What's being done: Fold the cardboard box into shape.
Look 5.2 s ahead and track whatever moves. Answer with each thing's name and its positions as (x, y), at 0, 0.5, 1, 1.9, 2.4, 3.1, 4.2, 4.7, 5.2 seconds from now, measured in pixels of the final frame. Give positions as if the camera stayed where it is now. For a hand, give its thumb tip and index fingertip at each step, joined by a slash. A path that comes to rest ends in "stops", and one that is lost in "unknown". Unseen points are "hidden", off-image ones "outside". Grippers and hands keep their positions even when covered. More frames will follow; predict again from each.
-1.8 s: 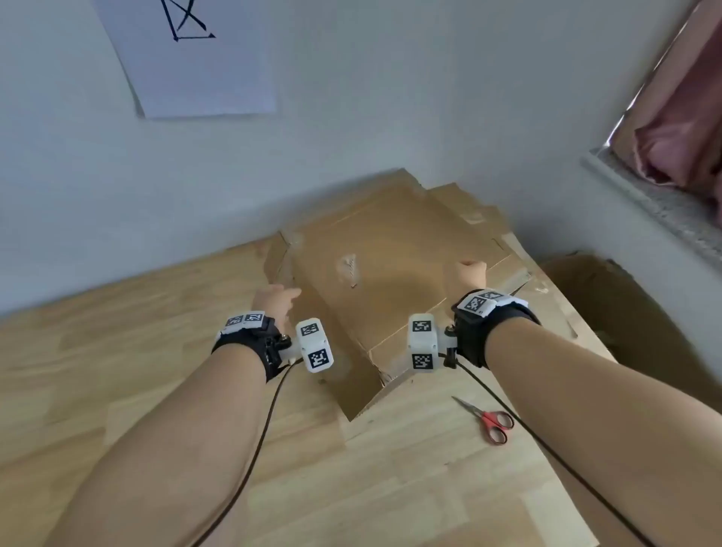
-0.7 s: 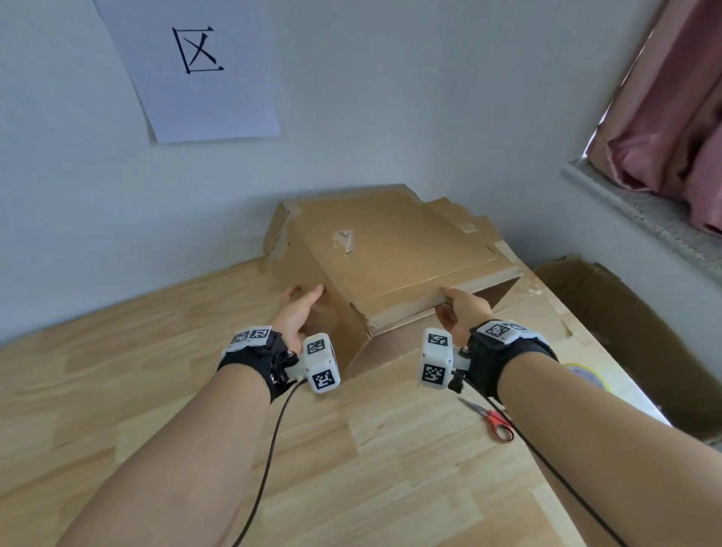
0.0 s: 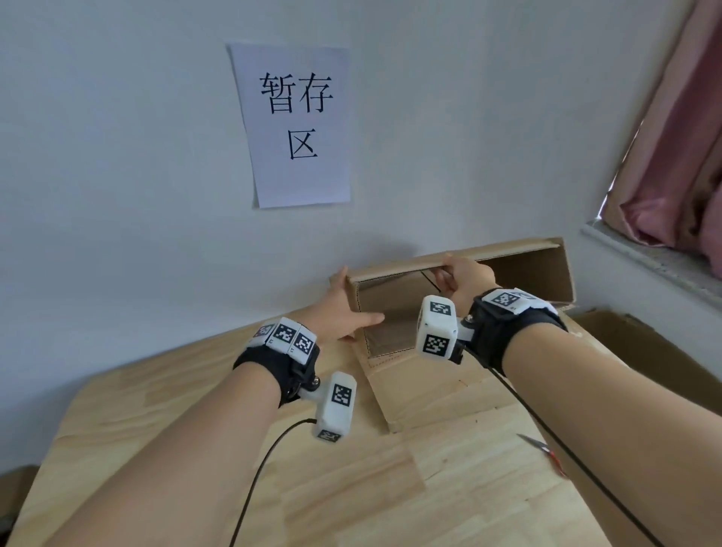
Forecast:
brown cardboard box: (451, 293) (421, 288) (422, 294) (389, 335) (387, 238) (399, 258) (401, 310) (385, 326) (389, 323)
left hand: (382, 314)/(345, 263) (319, 264)/(322, 265) (309, 241)/(308, 241) (361, 295)/(363, 270) (307, 221)/(301, 224) (282, 257)/(284, 253) (311, 191)/(310, 200) (271, 272)/(284, 249) (333, 315)/(369, 310)
right hand: (443, 261)/(439, 257) (434, 243)/(436, 241) (485, 242)/(470, 226) (417, 261)/(404, 264) (489, 214)/(544, 205) (546, 218)/(546, 235) (374, 239)/(382, 241) (352, 260)/(368, 290) (446, 280)/(426, 269)

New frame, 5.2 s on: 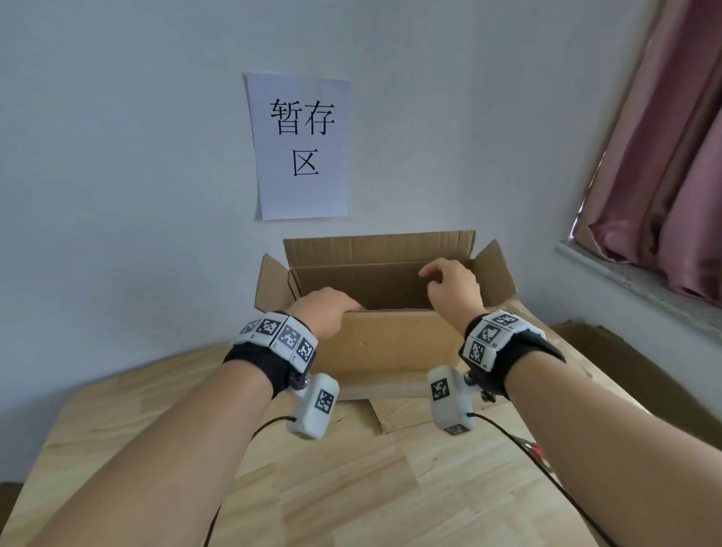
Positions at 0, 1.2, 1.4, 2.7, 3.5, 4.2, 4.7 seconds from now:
brown cardboard box: (386, 321) (414, 314) (420, 312) (411, 337) (402, 338) (402, 332) (396, 337)
left hand: (336, 314)/(368, 310) (359, 299)/(385, 298) (374, 327)/(396, 326) (354, 325)/(381, 317) (344, 325)/(375, 320) (435, 317)/(463, 312) (418, 331)/(455, 327)
right hand: (437, 283)/(419, 273) (505, 276)/(498, 279) (509, 305)/(517, 314) (492, 290)/(486, 292) (460, 311)/(458, 279) (472, 314)/(463, 291) (464, 273)/(464, 292)

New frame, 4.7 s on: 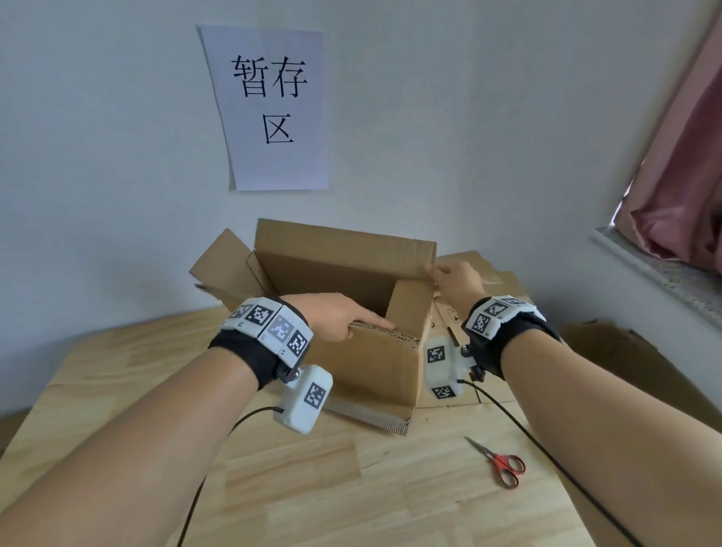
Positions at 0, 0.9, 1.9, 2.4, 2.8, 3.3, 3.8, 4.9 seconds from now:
brown cardboard box: (333, 327) (354, 325) (358, 322) (356, 324) (341, 324) (352, 327) (352, 324) (342, 322)
left hand: (349, 325)/(395, 324) (371, 345)/(402, 322) (281, 273)/(278, 262) (277, 280)/(279, 272) (260, 297)/(246, 301) (322, 303)/(310, 295) (329, 296)/(307, 291) (318, 288)/(278, 259)
right hand: (425, 263)/(428, 284) (450, 292)/(448, 297) (447, 289)/(447, 295) (446, 292)/(446, 299) (421, 302)/(432, 269) (434, 314)/(430, 293) (438, 284)/(428, 294) (420, 237)/(417, 252)

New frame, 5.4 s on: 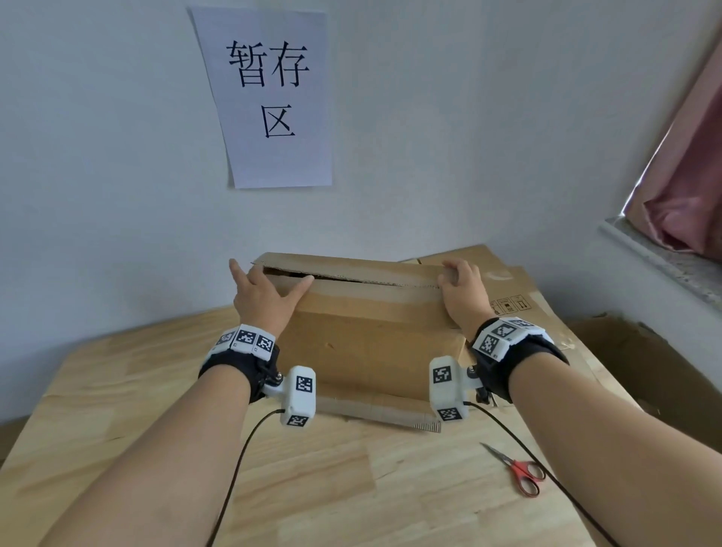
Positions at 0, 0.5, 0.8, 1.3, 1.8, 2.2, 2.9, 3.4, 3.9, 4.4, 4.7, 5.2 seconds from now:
brown cardboard box: (361, 333) (360, 334) (379, 352) (402, 370) (400, 368) (399, 372) (399, 386) (404, 378) (410, 379) (404, 384) stops
left hand: (307, 277)/(254, 266) (267, 267)/(265, 253) (271, 292)/(267, 280) (295, 306)/(298, 300) (308, 295)/(309, 293) (305, 304)/(303, 300) (404, 390)/(395, 304) (394, 388)/(395, 302) (397, 383)/(398, 300) (401, 386)/(400, 303) (401, 389)/(400, 305) (314, 313)/(299, 294)
right hand: (442, 275)/(443, 262) (448, 288)/(447, 269) (471, 273)/(459, 267) (503, 285)/(490, 281) (489, 284)/(480, 276) (427, 314)/(439, 283) (401, 383)/(398, 310) (468, 288)/(467, 271) (517, 317)/(508, 327) (515, 325)/(516, 331) (509, 316)/(515, 295) (514, 320)/(521, 298)

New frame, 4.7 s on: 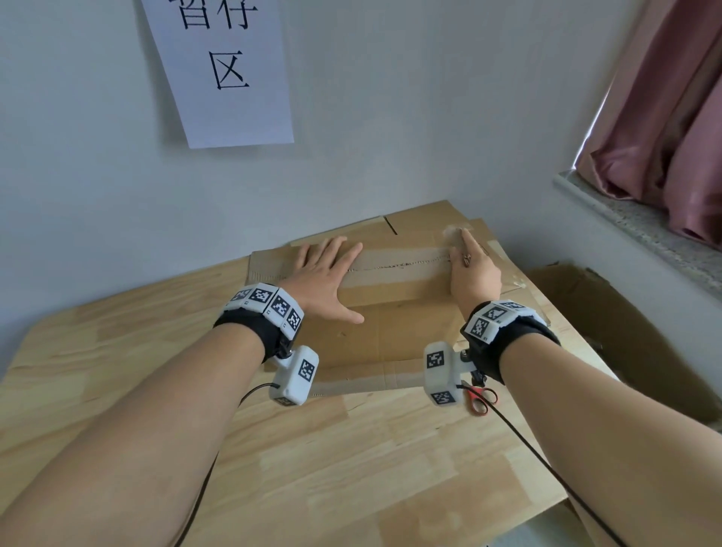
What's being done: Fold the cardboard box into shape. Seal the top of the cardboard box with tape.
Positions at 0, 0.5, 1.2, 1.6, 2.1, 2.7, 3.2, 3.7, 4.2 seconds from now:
brown cardboard box: (363, 314) (366, 313) (359, 310) (362, 308) (370, 304) (375, 302) (372, 302) (359, 307) (374, 310)
yellow tape roll: (545, 345) (545, 345) (545, 345) (545, 345) (545, 345) (574, 332) (588, 269) (422, 227) (434, 233)
left hand: (363, 318)/(360, 244) (277, 253)/(263, 240) (340, 259)/(327, 235) (400, 311)/(388, 249) (401, 306)/(389, 246) (399, 301)/(387, 242) (400, 300)/(387, 241) (396, 306)/(383, 246) (364, 224)/(371, 231)
right hand: (457, 246)/(463, 229) (462, 249)/(469, 231) (462, 252)/(466, 230) (461, 251)/(466, 232) (530, 348)/(526, 341) (536, 379)/(542, 380) (557, 291)/(559, 273) (443, 177)/(420, 192) (448, 202)/(432, 220)

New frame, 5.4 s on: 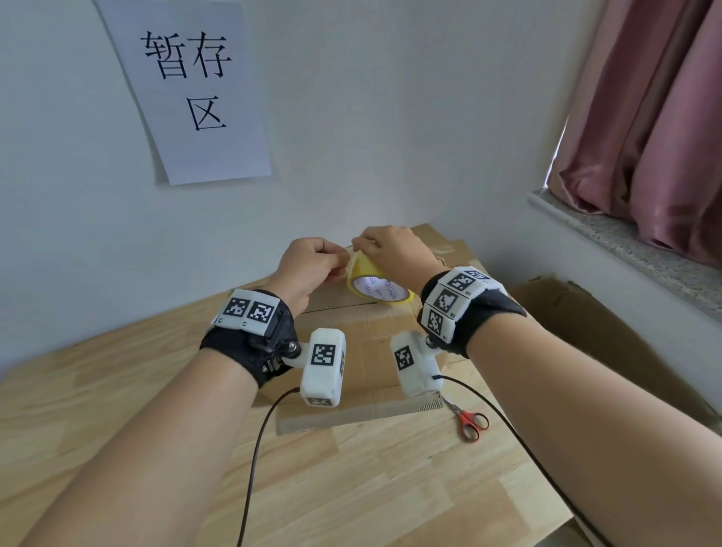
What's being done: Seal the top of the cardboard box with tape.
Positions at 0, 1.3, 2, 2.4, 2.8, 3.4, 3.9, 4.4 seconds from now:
brown cardboard box: (355, 344) (342, 337) (338, 339) (336, 339) (341, 337) (339, 343) (336, 341) (343, 341)
yellow tape roll: (379, 280) (372, 277) (350, 268) (328, 289) (324, 292) (301, 294) (272, 300) (273, 300)
left hand: (344, 258)/(348, 257) (322, 269)/(290, 226) (323, 348)/(317, 275) (326, 350)/(315, 279) (249, 294)/(251, 280) (242, 294)/(255, 284) (191, 287)/(224, 285) (234, 296)/(240, 291)
right hand: (357, 238)/(358, 251) (353, 240)/(351, 247) (328, 229)/(330, 239) (315, 249)/(318, 257) (310, 252)/(312, 259) (285, 257)/(289, 265) (255, 271)/(263, 278) (258, 268)/(263, 278)

